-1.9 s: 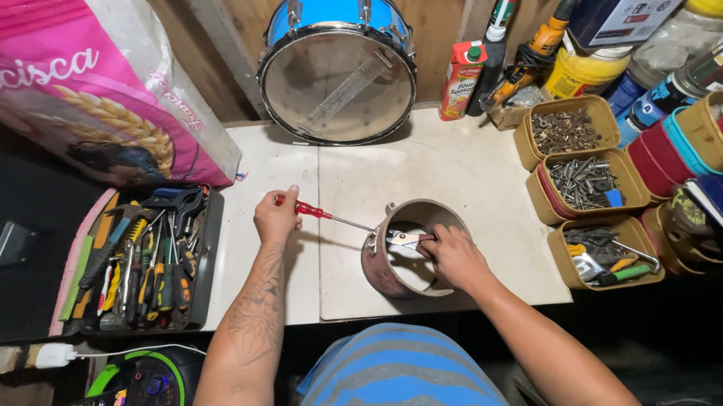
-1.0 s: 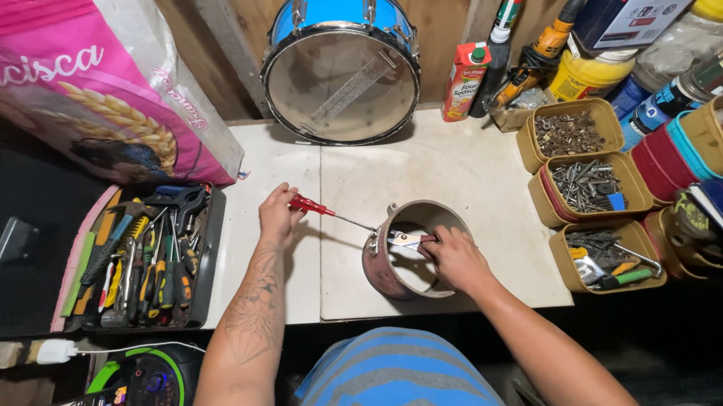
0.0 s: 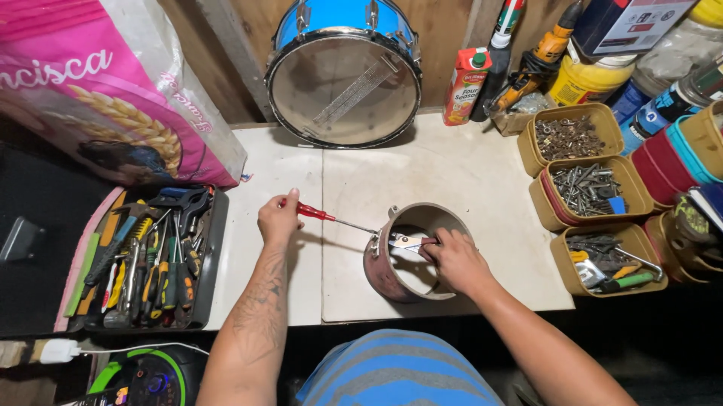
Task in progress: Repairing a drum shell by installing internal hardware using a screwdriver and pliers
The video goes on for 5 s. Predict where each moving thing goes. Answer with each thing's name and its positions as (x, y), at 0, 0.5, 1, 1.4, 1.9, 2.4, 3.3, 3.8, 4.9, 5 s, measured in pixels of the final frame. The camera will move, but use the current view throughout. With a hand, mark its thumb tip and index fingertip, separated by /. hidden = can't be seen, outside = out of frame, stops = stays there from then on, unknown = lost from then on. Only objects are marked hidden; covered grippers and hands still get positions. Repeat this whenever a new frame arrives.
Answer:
left hand: (297, 190)/(293, 197) (295, 193)/(290, 189) (293, 188)/(288, 183) (293, 195)/(288, 188) (292, 192)/(293, 193) (297, 196)/(290, 188) (287, 195)/(289, 207) (298, 192)/(293, 198) (290, 199)/(285, 191) (290, 195)/(282, 192)

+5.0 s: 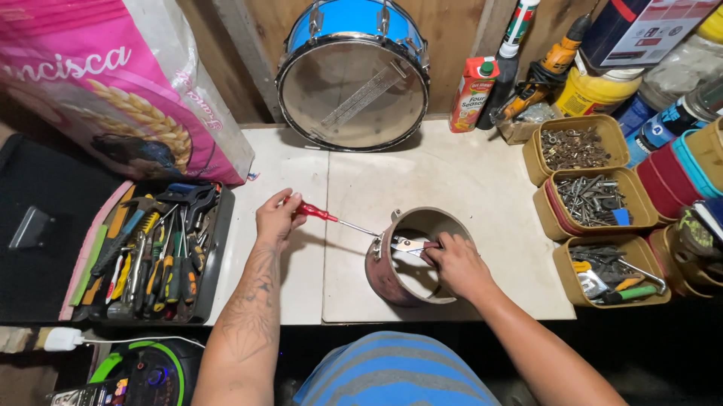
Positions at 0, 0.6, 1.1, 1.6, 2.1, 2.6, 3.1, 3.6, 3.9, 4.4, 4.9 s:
pliers with dark red handles: (420, 247) (421, 247) (421, 246) (419, 246) (419, 246) (420, 246) (421, 246) (421, 246) (421, 246) (422, 247) (450, 239)
left hand: (298, 195)/(289, 192) (301, 202)/(293, 199) (293, 193)/(290, 189) (289, 194)/(286, 188) (291, 199)/(288, 200) (292, 194)/(289, 199) (289, 198)/(291, 193) (303, 194)/(294, 197) (297, 197)/(288, 194) (301, 199)/(295, 201) (298, 214)/(289, 211)
right hand: (430, 261)/(433, 259) (429, 261)/(432, 259) (433, 260)/(433, 259) (430, 259)/(431, 259) (426, 259)/(433, 260) (427, 261)/(434, 261) (429, 259)/(434, 261) (428, 259)/(435, 262) (428, 259)/(434, 261) (433, 260)/(436, 260) (467, 264)/(466, 260)

